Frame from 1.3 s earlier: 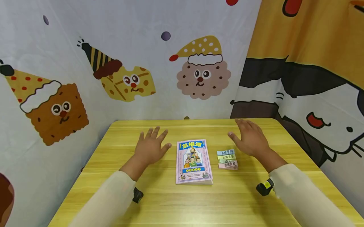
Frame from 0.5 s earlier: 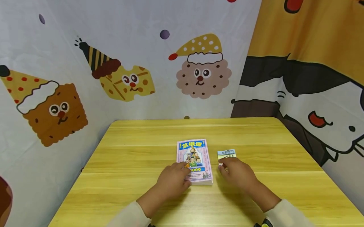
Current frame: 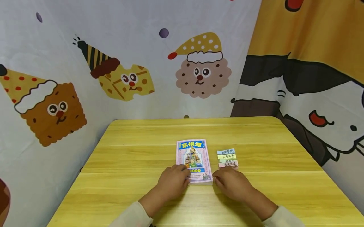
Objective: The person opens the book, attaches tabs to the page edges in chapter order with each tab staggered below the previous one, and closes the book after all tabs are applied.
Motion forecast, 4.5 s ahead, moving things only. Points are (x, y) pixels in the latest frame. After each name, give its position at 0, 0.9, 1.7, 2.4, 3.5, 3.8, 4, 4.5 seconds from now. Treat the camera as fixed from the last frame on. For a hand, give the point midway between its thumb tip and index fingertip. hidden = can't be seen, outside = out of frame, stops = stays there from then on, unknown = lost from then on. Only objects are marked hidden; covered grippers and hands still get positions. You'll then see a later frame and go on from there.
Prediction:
pink illustrated paperback book: (193, 161) (192, 161) (180, 161) stops
left hand: (190, 180) (188, 168) (175, 172) (187, 182) (175, 160) (169, 160) (168, 164) (184, 181)
right hand: (214, 180) (204, 176) (205, 180) (206, 175) (204, 183) stops

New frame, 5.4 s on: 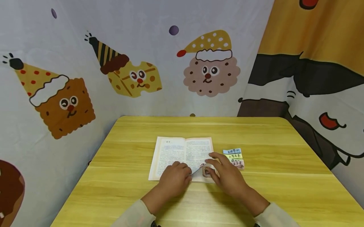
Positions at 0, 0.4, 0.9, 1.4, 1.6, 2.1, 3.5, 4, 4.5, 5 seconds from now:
left hand: (191, 177) (189, 167) (177, 156) (176, 159) (181, 169) (186, 176) (186, 168) (180, 160) (173, 156) (183, 175)
right hand: (208, 168) (209, 175) (209, 178) (209, 178) (209, 179) (213, 178) (207, 178) stops

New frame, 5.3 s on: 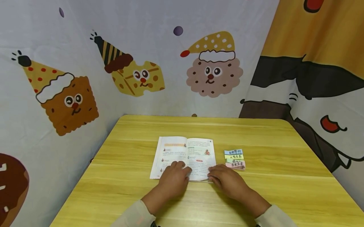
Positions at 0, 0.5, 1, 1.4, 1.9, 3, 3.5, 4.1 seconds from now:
right hand: (210, 178) (211, 180) (214, 176) (219, 169) (225, 161) (236, 152) stops

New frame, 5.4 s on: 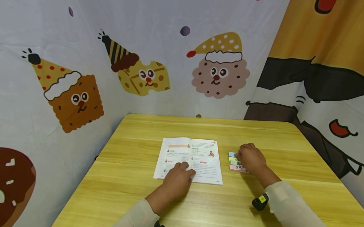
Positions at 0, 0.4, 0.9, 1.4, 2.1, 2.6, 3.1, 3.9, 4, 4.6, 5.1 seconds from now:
blue sticky tab with handwriting: (236, 154) (236, 154) (236, 154) (236, 154) (236, 153) (236, 152) (237, 150) (239, 146) (237, 146) (230, 143) (226, 141)
right hand: (239, 156) (237, 156) (237, 155) (238, 155) (237, 150) (238, 148) (240, 146) (239, 146) (237, 146) (229, 145) (226, 143)

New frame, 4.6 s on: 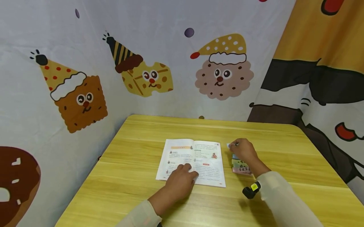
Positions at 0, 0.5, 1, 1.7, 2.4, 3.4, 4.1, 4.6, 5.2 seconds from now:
blue sticky tab with handwriting: (233, 144) (230, 143) (226, 142) (223, 142) (222, 143) (222, 143) stops
right hand: (232, 146) (229, 145) (225, 143) (222, 144) (223, 146) (222, 147) (222, 145) (221, 142) (218, 148)

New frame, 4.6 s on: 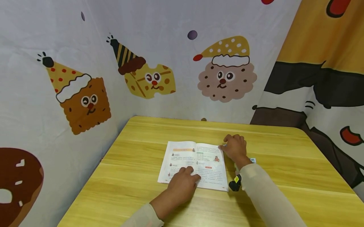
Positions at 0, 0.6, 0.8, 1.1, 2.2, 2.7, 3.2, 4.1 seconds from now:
blue sticky tab with handwriting: (225, 146) (222, 147) (222, 147) (222, 147) (227, 145) (227, 145) (214, 126) (169, 143)
left hand: (199, 183) (199, 183) (198, 183) (199, 183) (200, 183) (197, 182) (199, 177) (191, 171)
right hand: (223, 144) (220, 150) (221, 150) (222, 150) (241, 176) (218, 184) (215, 185) (217, 188)

